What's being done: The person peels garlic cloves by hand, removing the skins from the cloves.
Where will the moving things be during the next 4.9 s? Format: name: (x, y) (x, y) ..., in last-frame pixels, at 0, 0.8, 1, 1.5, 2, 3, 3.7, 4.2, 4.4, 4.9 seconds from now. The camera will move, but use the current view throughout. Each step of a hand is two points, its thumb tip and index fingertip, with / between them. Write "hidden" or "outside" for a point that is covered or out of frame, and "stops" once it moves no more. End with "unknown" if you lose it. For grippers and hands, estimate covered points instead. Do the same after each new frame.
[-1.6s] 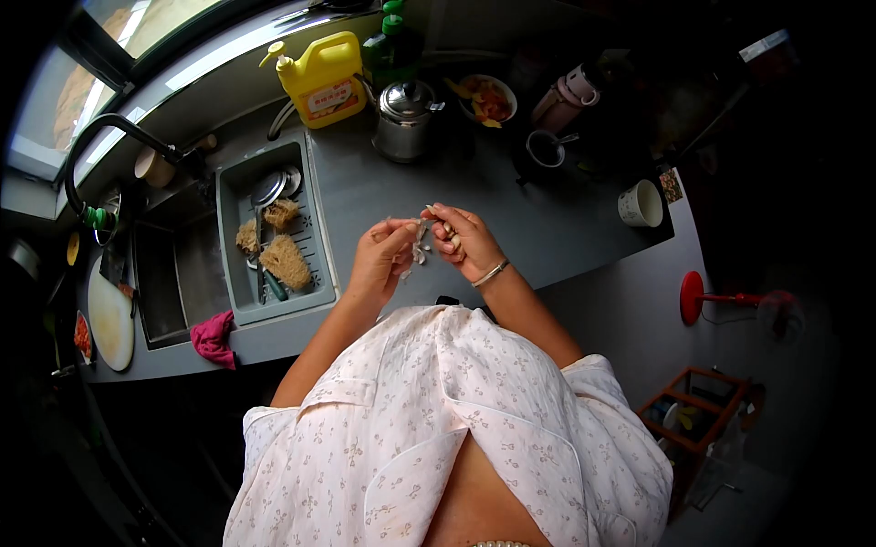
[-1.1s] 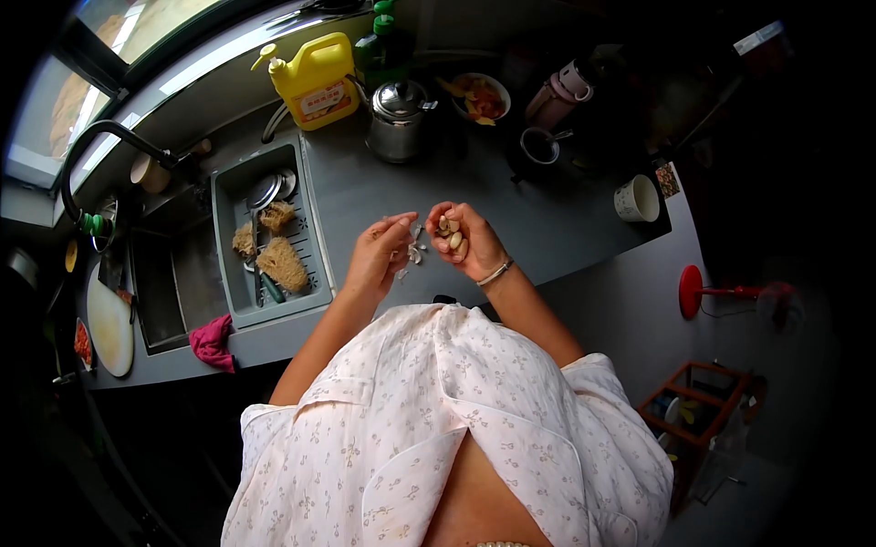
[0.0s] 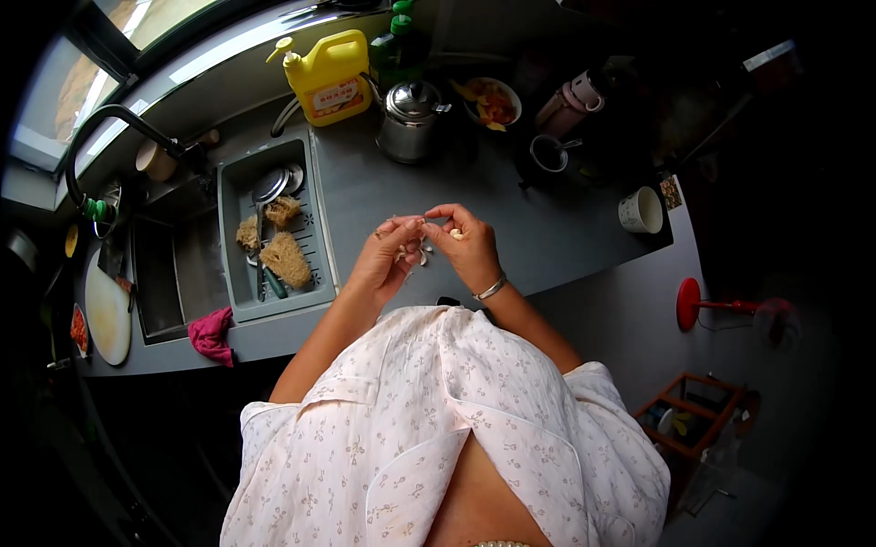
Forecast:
handful of garlic cloves: (456, 234) (462, 227) (461, 227) (460, 226) (460, 240) hidden (431, 265) (431, 254) (433, 248) (440, 240)
small garlic clove: (422, 223) (431, 224) (426, 221) (423, 222) (419, 228) (383, 263) (399, 256) (400, 241) stops
left hand: (413, 222)/(417, 224) (425, 230)/(427, 227) (418, 219)/(421, 215) (416, 220)/(416, 216) (408, 224)/(413, 219) (377, 253)/(377, 259) (394, 243)/(396, 250) (391, 233)/(398, 235) (389, 237)/(401, 232) (393, 241)/(405, 238)
right hand: (428, 225)/(432, 219) (435, 222)/(437, 231) (438, 218)/(432, 224) (433, 219)/(434, 224) (430, 233)/(429, 229) (391, 262)/(391, 269) (407, 253)/(406, 255) (407, 242)/(412, 240) (409, 235)/(409, 241) (416, 226)/(414, 231)

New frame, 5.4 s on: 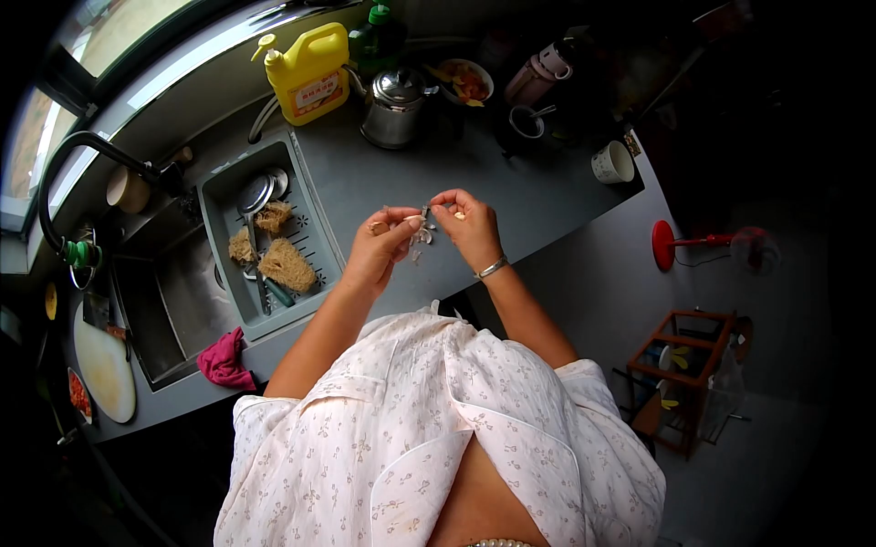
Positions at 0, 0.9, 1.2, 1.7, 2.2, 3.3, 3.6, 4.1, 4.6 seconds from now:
handful of garlic cloves: (460, 215) (456, 226) (454, 225) (455, 224) hidden (451, 231) stops
right hand: (437, 201)/(436, 206) (427, 219)/(425, 220) (430, 215)/(431, 218) (429, 215)/(427, 219) (439, 207)/(432, 213) (425, 222)/(429, 220) (428, 224)/(430, 226) (430, 224)/(433, 231) (430, 218)/(432, 219)

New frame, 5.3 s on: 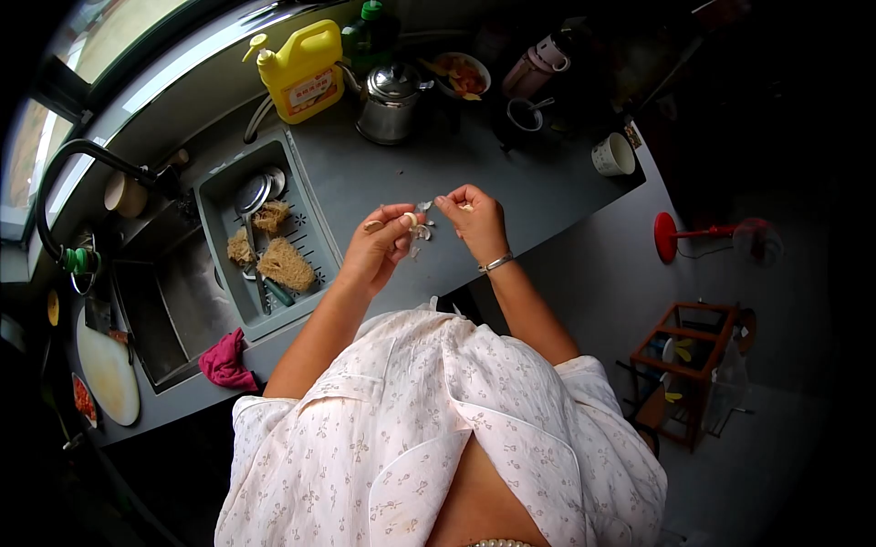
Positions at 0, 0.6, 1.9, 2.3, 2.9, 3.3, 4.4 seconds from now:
handful of garlic cloves: (465, 208) (447, 216) hidden (461, 215) (456, 219) (453, 218) (445, 214)
left hand: (409, 216)/(410, 207) (404, 205)/(407, 217) (423, 224)/(413, 206) (419, 225)/(416, 208) (418, 235)/(421, 220) (418, 220)/(417, 211) (413, 227)/(420, 210)
right hand: (441, 198)/(446, 205) (418, 212)/(420, 212) (426, 207)/(424, 220) (431, 206)/(429, 211) (430, 221)/(431, 227) (431, 212)/(432, 220) (422, 216)/(425, 221)

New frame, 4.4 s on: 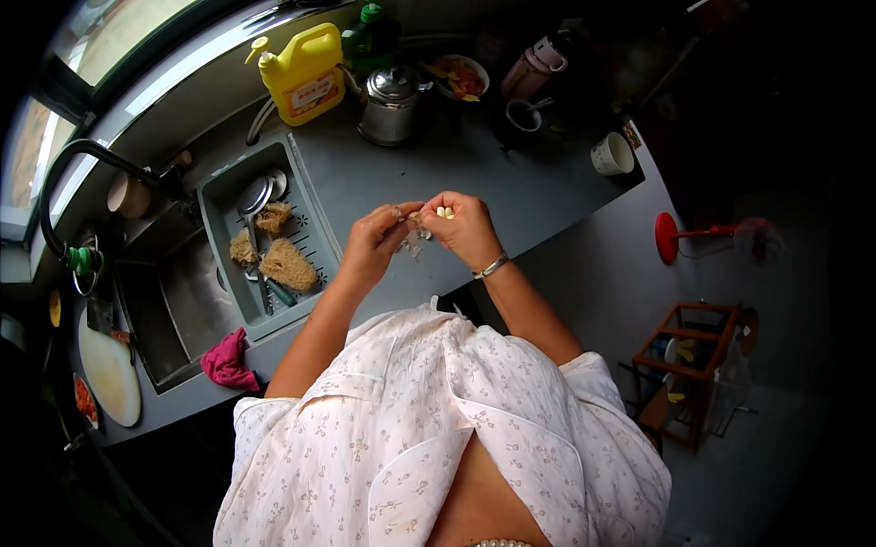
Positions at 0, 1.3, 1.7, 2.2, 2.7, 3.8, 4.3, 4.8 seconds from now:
handful of garlic cloves: (445, 212) (443, 220) (443, 219) (470, 198) (448, 208) (424, 227) (405, 237) (450, 203)
large garlic clove: (413, 216) (406, 205) (405, 213) (400, 217) (392, 217) hidden hidden hidden
unpeeled garlic clove: hidden hidden hidden hidden hidden (385, 219) (380, 210) (375, 202)
left hand: (414, 224)/(420, 208) (397, 206)/(405, 197) (398, 207)/(416, 200) (390, 205)/(409, 206) (386, 206)/(391, 214) (360, 193)/(395, 184) (368, 187)/(381, 183) (367, 195)/(373, 183)
right hand: (422, 214)/(425, 219) (421, 213)/(426, 207) (422, 217)/(422, 215) (446, 191)/(445, 190) (428, 206)/(429, 206) (396, 224)/(403, 217) (382, 238)/(386, 225) (432, 199)/(435, 199)

